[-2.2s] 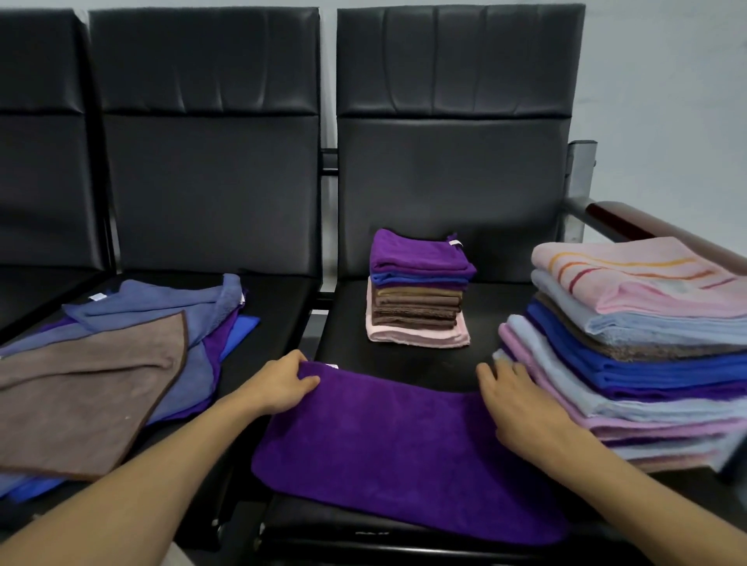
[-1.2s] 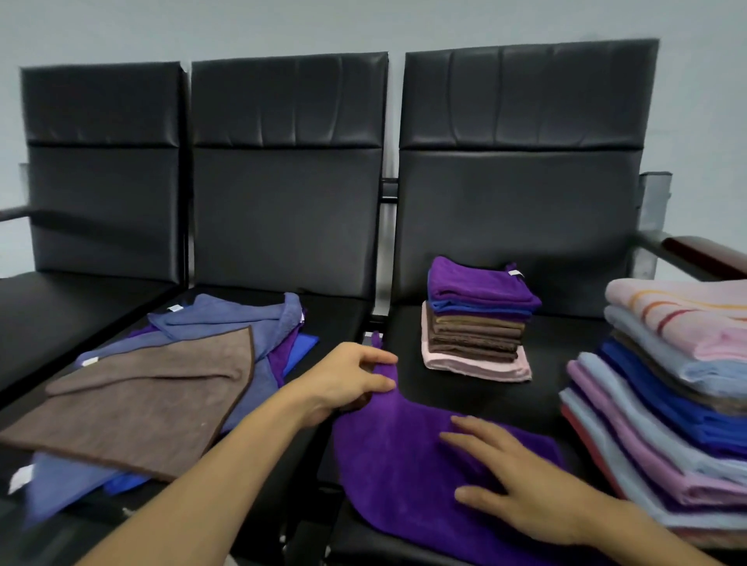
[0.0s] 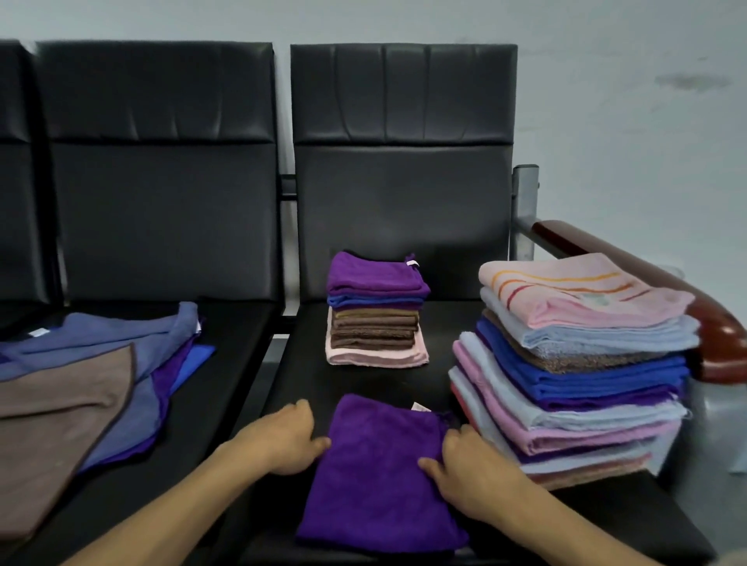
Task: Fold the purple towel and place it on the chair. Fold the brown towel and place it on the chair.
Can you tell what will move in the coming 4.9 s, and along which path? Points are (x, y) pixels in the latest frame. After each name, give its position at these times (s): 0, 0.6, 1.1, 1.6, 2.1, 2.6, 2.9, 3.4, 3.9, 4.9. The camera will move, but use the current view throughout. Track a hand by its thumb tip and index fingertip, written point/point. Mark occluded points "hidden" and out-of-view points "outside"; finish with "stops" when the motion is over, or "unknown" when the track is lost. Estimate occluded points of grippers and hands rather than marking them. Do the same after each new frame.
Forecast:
purple towel: (379, 476) (375, 371) (376, 266) (352, 268) (375, 273) stops
brown towel: (49, 426) (49, 426) (49, 426) (49, 426) (49, 426) outside (92, 374) (354, 456) (392, 445) (361, 379)
left hand: (331, 439)/(308, 420) (318, 343)/(317, 340) (338, 243)/(336, 241) (292, 284)/(291, 268) outside outside (72, 335)/(90, 320) (364, 390)/(378, 335) (314, 372)/(309, 376) (259, 343)/(269, 340)
right hand: (418, 448)/(442, 435) (411, 341)/(422, 327) (403, 247)/(421, 240) (367, 259)/(368, 236) (120, 358)/(144, 374) (91, 353)/(86, 354) (174, 278)/(166, 275) (376, 348)/(358, 344) (451, 421)/(437, 405) (447, 355)/(438, 359)

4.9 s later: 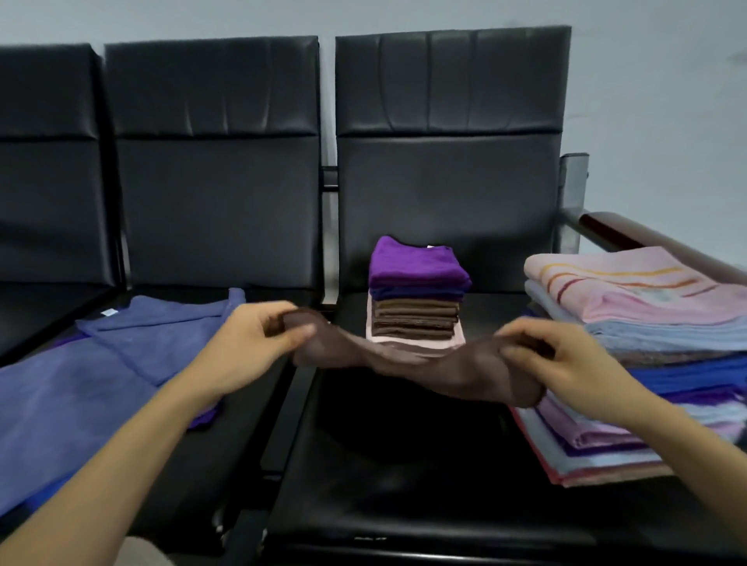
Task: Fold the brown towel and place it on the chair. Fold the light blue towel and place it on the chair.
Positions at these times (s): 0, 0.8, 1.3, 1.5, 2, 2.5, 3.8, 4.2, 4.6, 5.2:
brown towel: (414, 364) (401, 437) (387, 429) (388, 429) (391, 433) (376, 430) (416, 239) (413, 259) stops
left hand: (313, 328)/(323, 325) (332, 379)/(329, 383) (318, 412)/(304, 387) (312, 405)/(313, 368) (358, 348)/(367, 337) (451, 409)/(460, 400) (386, 251)/(385, 228) (388, 248)/(386, 238) (256, 324)/(275, 315) (97, 359)/(119, 347)
right hand: (495, 346)/(487, 349) (480, 403)/(481, 396) (411, 444)/(435, 428) (405, 446)/(427, 427) (445, 415)/(455, 407) (465, 436)/(461, 448) (446, 234)/(451, 227) (436, 262)/(447, 261) (331, 286)/(332, 272) (186, 357)/(199, 356)

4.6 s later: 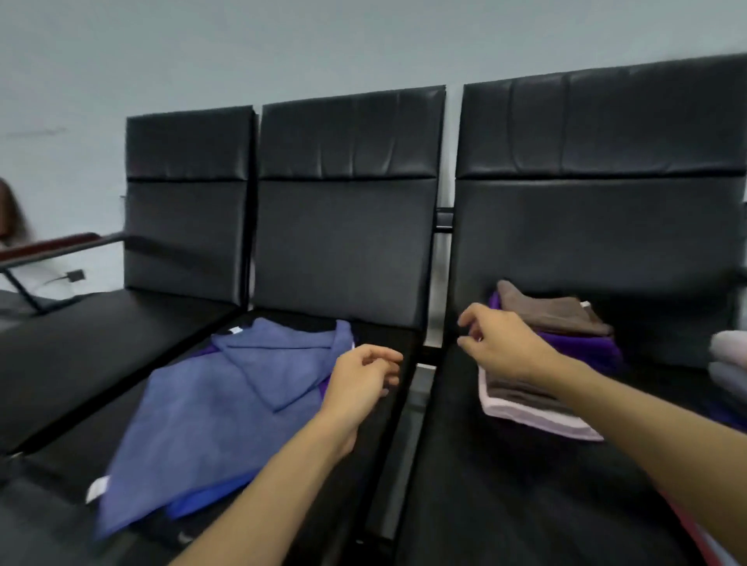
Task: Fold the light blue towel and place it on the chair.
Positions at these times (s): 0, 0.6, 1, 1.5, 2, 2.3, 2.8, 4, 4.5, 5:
light blue towel: (284, 359) (284, 359) (317, 346) (519, 499) outside outside outside outside (528, 528) (508, 501)
left hand: (381, 370)/(403, 364) (242, 384)/(261, 375) (264, 362)/(281, 347) (469, 401)/(474, 355) (587, 446)/(596, 439) (572, 415)/(573, 420) (511, 472)/(526, 435) (448, 547)/(465, 528) (442, 475)/(437, 445) (429, 452)/(426, 428)
right hand: (459, 338)/(460, 322) (302, 387)/(312, 386) (336, 308)/(334, 312) (572, 414)/(566, 392) (639, 467)/(626, 451) (677, 462)/(654, 443) (700, 493)/(699, 480) outside (646, 516)/(663, 521) (633, 506)/(662, 468)

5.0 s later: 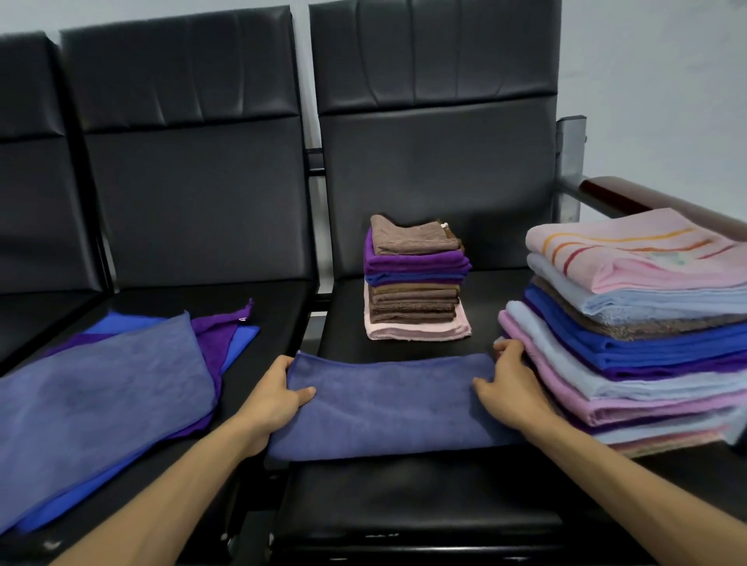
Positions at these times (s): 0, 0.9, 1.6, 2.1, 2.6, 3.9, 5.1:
light blue towel: (391, 406) (389, 404) (420, 437) (416, 427) (408, 383) (405, 222) (412, 224)
light blue towel: (99, 403) (99, 403) (99, 403) (99, 403) (99, 403) (99, 403) (114, 403)
left hand: (314, 385)/(309, 365) (334, 377)/(319, 314) (434, 371)/(447, 343) (383, 388)/(386, 367) (372, 368)/(358, 368) (352, 235)/(360, 224) (105, 305)/(120, 288)
right hand: (477, 380)/(497, 346) (419, 443)/(399, 407) (470, 419)/(466, 417) (441, 411)/(485, 432) (447, 375)/(454, 379) (439, 215)/(440, 211) (184, 304)/(182, 309)

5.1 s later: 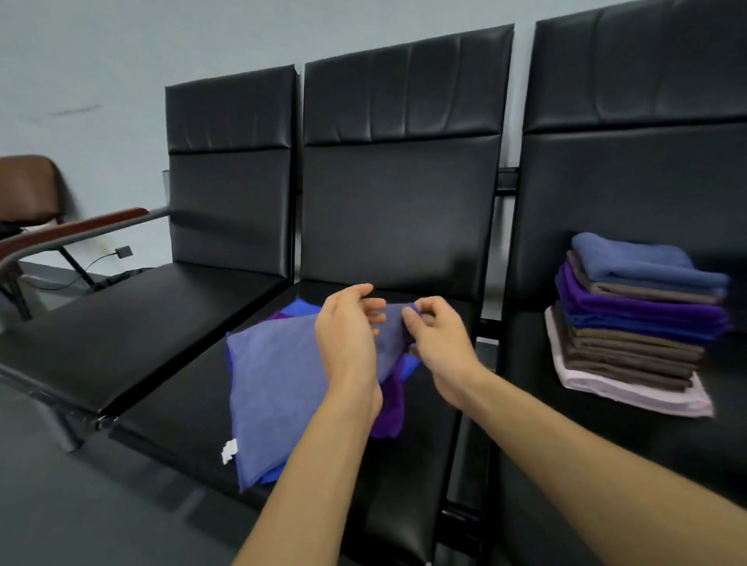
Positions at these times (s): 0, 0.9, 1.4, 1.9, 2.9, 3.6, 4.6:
light blue towel: (298, 379) (593, 494) (589, 433) (647, 322) (608, 503) (583, 484) (633, 544)
left hand: (360, 300)/(374, 287) (650, 476)/(661, 468) (542, 318)/(545, 325) (580, 273)/(589, 276) (542, 400)/(541, 403) (533, 430)/(487, 410) (705, 488)/(704, 481)
right hand: (404, 309)/(403, 314) outside outside outside outside (715, 552)/(687, 497) outside/(740, 532)

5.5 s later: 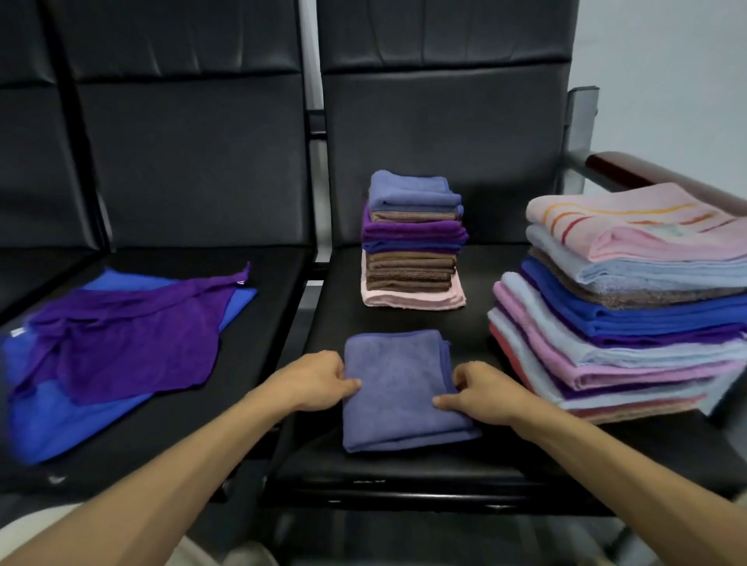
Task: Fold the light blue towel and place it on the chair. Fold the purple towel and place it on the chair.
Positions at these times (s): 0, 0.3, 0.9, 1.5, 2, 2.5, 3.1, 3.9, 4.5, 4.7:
light blue towel: (400, 391) (397, 316) (410, 171) (410, 180) stops
purple towel: (131, 338) (131, 338) (131, 338) (131, 338) (131, 338) (179, 286) (384, 395) (420, 391) (404, 274) (389, 283)
left hand: (360, 380)/(342, 382) (355, 306)/(344, 306) (377, 168)/(388, 168) (274, 270)/(294, 257) (90, 326)/(119, 319) (151, 283)/(168, 262) (428, 333)/(448, 290) (364, 371)/(365, 353) (286, 201)/(290, 198) (276, 204)/(287, 210)
right hand: (432, 399)/(455, 399) (431, 328)/(444, 312) (438, 174)/(451, 169) (348, 230)/(347, 216) (187, 355)/(222, 346) (212, 221)/(208, 218) (437, 292)/(429, 289) (468, 329)/(476, 318) (522, 231)/(523, 224) (475, 295)/(504, 274)

